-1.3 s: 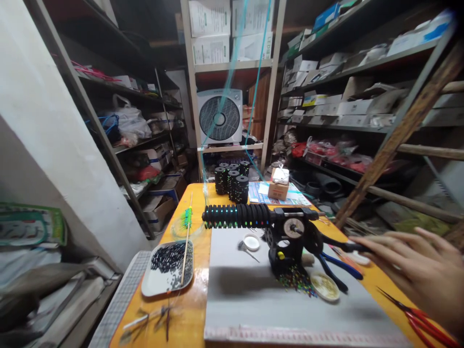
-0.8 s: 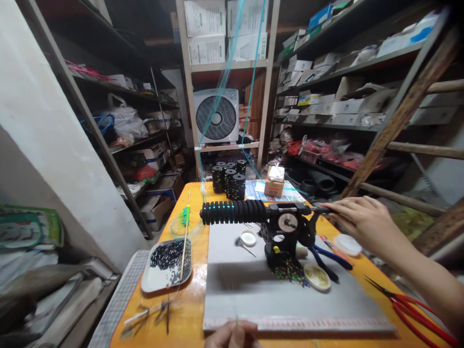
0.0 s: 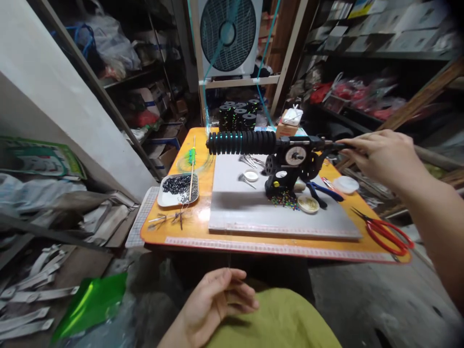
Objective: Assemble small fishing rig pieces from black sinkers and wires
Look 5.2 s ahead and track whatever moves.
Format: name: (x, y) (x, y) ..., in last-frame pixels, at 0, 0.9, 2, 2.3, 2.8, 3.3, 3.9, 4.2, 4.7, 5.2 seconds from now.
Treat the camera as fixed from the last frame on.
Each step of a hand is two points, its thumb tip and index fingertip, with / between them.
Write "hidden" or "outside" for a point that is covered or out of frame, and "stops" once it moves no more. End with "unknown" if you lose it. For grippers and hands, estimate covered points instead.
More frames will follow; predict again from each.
thin clear fishing line strands: (231, 261) (229, 267) (228, 198) (228, 197) (223, 185) (242, 168) (236, 172) (234, 179) (233, 183) (235, 184)
left hand: (231, 269)/(243, 275) (229, 274)/(242, 284) (231, 202)/(240, 208) (232, 201)/(240, 207) (214, 189)/(222, 192) (243, 154)/(246, 165) (239, 175)/(246, 186) (241, 182)/(244, 196) (238, 186)/(242, 199) (239, 188)/(243, 201)
right hand: (341, 147)/(340, 143) (327, 150)/(329, 140) (318, 174)/(320, 163) (290, 171)/(277, 166) (227, 167)/(220, 180) (247, 197)/(247, 202) (308, 154)/(312, 146) (310, 156)/(313, 150) (310, 159)/(311, 150) (312, 157)/(316, 147)

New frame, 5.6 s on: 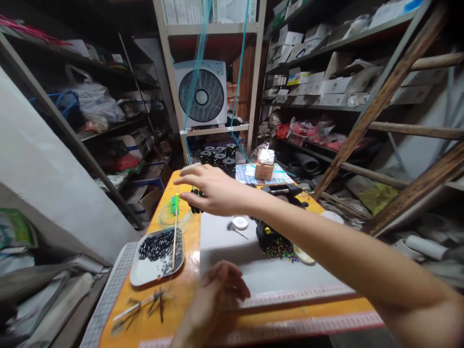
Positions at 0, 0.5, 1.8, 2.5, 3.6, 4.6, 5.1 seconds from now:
thin clear fishing line strands: (220, 258) (220, 263) (229, 292) (233, 322) hidden (191, 189) (208, 218)
left hand: (230, 261)/(239, 275) (228, 263)/(235, 282) (238, 301)/(248, 325) (240, 333)/outside unknown
right hand: (185, 195)/(182, 187) (181, 207)/(186, 201) (222, 180)/(229, 192) (222, 179)/(227, 193) (223, 179)/(225, 190) (213, 176)/(213, 173) (217, 180)/(216, 176)

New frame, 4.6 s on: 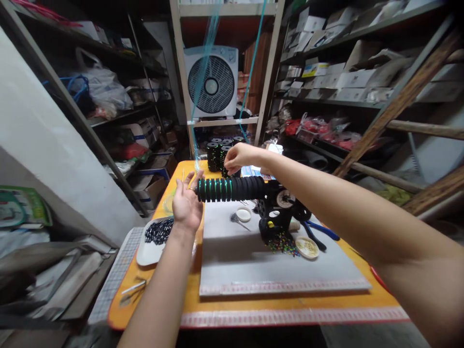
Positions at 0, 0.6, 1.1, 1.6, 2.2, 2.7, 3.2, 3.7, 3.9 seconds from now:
thin clear fishing line strands: (197, 179) (214, 208) (233, 313) (237, 342) outside (223, 287) (204, 208) (220, 257) (218, 273)
left hand: (179, 178)/(194, 174) (188, 199)/(233, 205) (240, 323)/outside outside outside outside (212, 212)/(210, 206) (225, 259)/(239, 273) (223, 278)/(237, 291)
right hand: (219, 168)/(219, 165) (224, 171)/(223, 168) (221, 172)/(233, 186) (219, 170)/(233, 180) (220, 172)/(230, 181) (220, 172)/(232, 184) stops

